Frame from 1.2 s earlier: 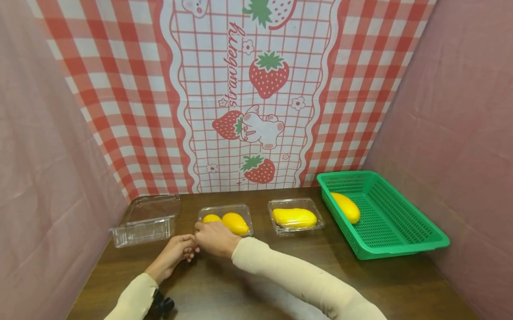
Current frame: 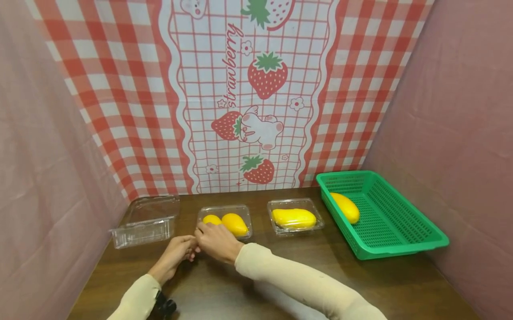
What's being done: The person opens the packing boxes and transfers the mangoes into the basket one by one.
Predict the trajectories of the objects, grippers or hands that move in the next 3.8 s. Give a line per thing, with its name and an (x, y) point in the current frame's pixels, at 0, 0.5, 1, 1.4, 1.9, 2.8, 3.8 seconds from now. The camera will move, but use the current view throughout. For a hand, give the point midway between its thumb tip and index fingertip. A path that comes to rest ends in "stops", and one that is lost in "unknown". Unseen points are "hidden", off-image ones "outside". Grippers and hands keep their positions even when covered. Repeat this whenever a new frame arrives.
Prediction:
right hand: (204, 237) (219, 235) (232, 232) (233, 231) (232, 226) (243, 199) (252, 186)

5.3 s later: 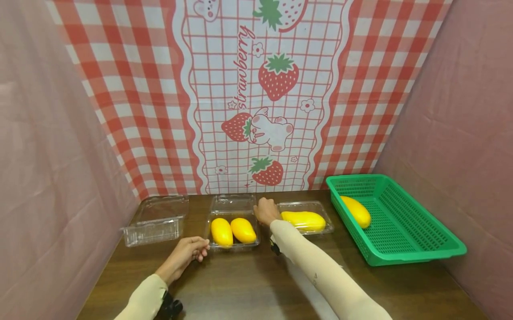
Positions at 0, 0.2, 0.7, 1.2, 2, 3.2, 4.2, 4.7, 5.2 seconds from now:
yellow mango: (244, 230) (244, 230) (244, 230) (243, 231) (240, 228) (244, 219) (254, 210) (260, 206) (266, 203)
right hand: (262, 209) (261, 209) (258, 208) (249, 227) (247, 234) (252, 217) (261, 209) (267, 205) (272, 202)

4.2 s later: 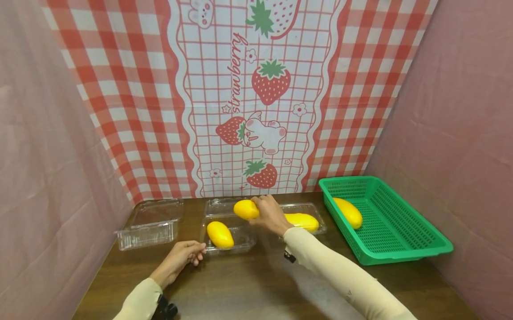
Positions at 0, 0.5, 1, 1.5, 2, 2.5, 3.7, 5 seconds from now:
yellow mango: (247, 210) (253, 206) (259, 203) (268, 198) (278, 194) (290, 191) (319, 183) (346, 184)
right hand: (255, 210) (261, 207) (266, 203) (274, 199) (283, 196) (297, 192) (326, 184) (351, 188)

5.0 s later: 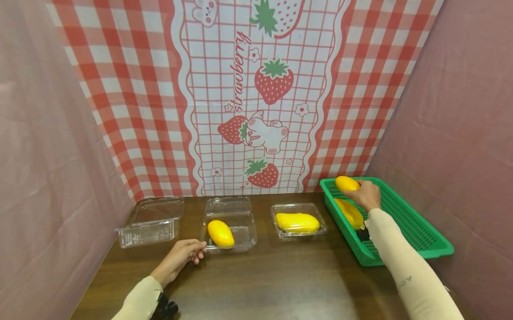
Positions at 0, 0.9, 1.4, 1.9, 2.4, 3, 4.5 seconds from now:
yellow mango: (348, 185) (363, 194) (365, 203) (365, 210) (367, 213) stops
right hand: (353, 188) (369, 198) (370, 209) (372, 215) (374, 213) (361, 193) (296, 194)

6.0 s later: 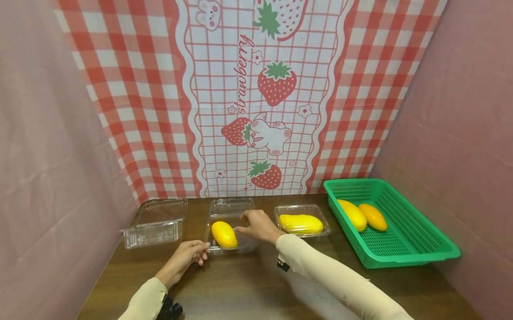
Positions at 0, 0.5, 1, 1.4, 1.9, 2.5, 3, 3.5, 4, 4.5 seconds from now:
yellow mango: (224, 235) (224, 235) (223, 234) (222, 233) (222, 232) (224, 231) (227, 227) (234, 222) (242, 216) (253, 212)
right hand: (243, 224) (235, 233) (230, 238) (232, 236) (231, 236) (234, 234) (236, 230) (242, 224) (251, 218) (259, 214)

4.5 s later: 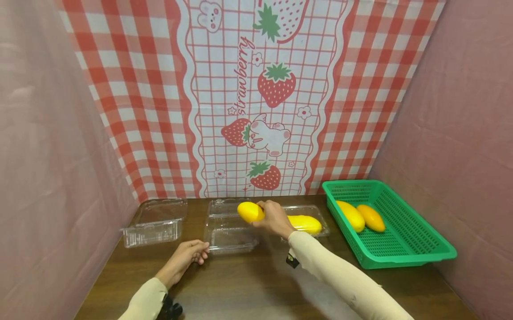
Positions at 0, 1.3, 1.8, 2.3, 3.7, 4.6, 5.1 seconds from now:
yellow mango: (252, 212) (283, 203) (291, 203) (303, 202) (337, 204) (361, 219) (364, 227)
right hand: (258, 214) (288, 205) (297, 205) (308, 204) (343, 205) (367, 218) (372, 228)

